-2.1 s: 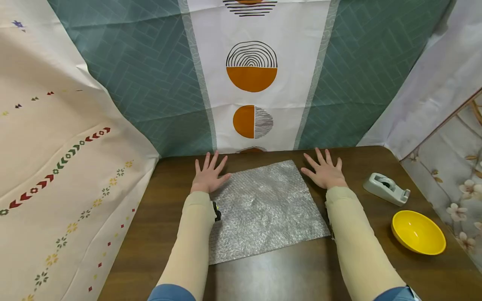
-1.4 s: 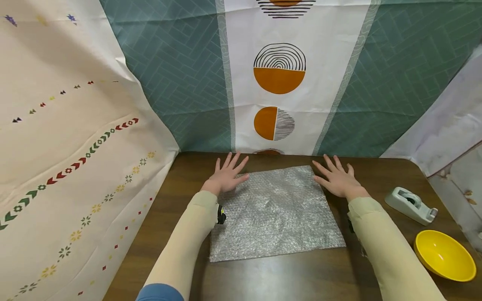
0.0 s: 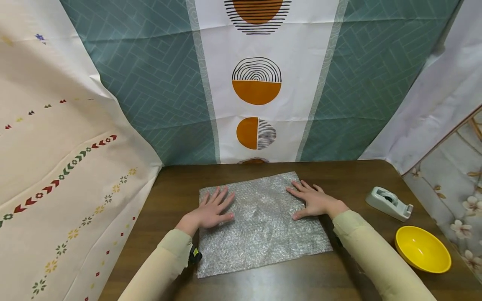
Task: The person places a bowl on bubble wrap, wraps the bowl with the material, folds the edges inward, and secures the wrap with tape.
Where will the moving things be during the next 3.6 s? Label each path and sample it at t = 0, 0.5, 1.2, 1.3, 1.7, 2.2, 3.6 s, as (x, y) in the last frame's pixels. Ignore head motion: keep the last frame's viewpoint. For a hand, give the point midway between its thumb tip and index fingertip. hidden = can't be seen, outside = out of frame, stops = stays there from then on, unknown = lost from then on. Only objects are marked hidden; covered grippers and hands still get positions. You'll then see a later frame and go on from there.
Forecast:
left hand: (231, 205) (238, 207) (241, 211) (242, 211) stops
right hand: (288, 202) (290, 204) (291, 206) (292, 206) (293, 207) (294, 209) (315, 210)

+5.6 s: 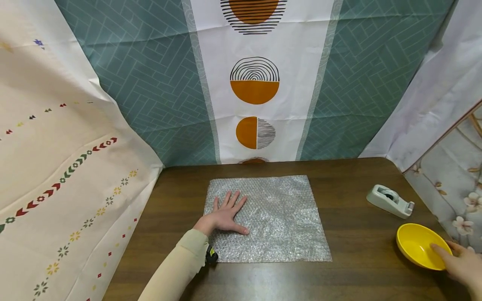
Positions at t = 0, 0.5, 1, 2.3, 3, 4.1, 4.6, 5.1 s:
yellow bowl: hidden hidden (389, 232) (258, 206) (257, 205) (259, 207) stops

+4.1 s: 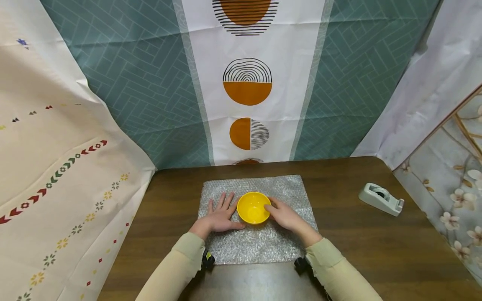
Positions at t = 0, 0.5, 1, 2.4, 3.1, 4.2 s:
right hand: (265, 202) (282, 204) (306, 211) (324, 223) (311, 226) (296, 219)

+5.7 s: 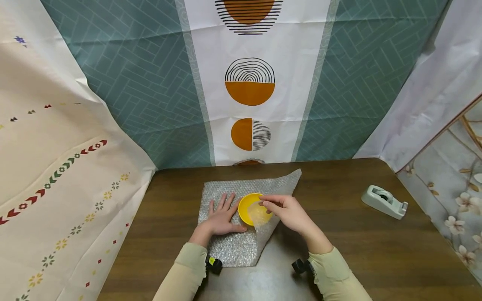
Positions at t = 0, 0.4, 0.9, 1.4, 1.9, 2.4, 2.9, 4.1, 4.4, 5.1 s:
left hand: (242, 213) (241, 213) (241, 213) (240, 213) (240, 212) (237, 200) (251, 210) (254, 220) stops
right hand: (260, 203) (254, 206) (254, 207) (259, 221) (257, 224) (258, 223) (260, 225) (270, 226) (273, 226) (279, 217)

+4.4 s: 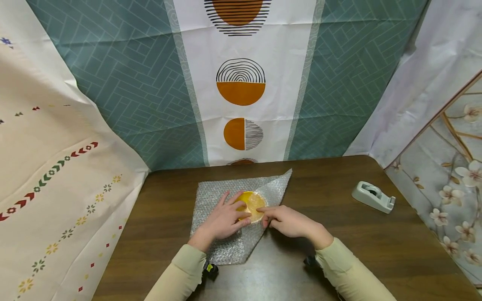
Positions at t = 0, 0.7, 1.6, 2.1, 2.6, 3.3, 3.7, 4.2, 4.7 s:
right hand: (266, 224) (272, 214) (284, 181) (287, 181) stops

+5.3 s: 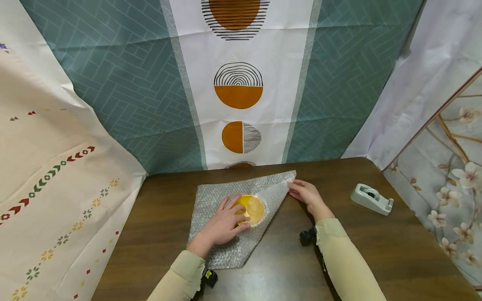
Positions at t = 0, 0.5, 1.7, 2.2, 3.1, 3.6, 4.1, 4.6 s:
left hand: (248, 223) (248, 224) (250, 223) (250, 222) (248, 222) (242, 215) (245, 221) (245, 221)
right hand: (288, 182) (290, 181) (264, 197) (259, 201) (256, 208) (252, 212) (250, 217) (250, 216)

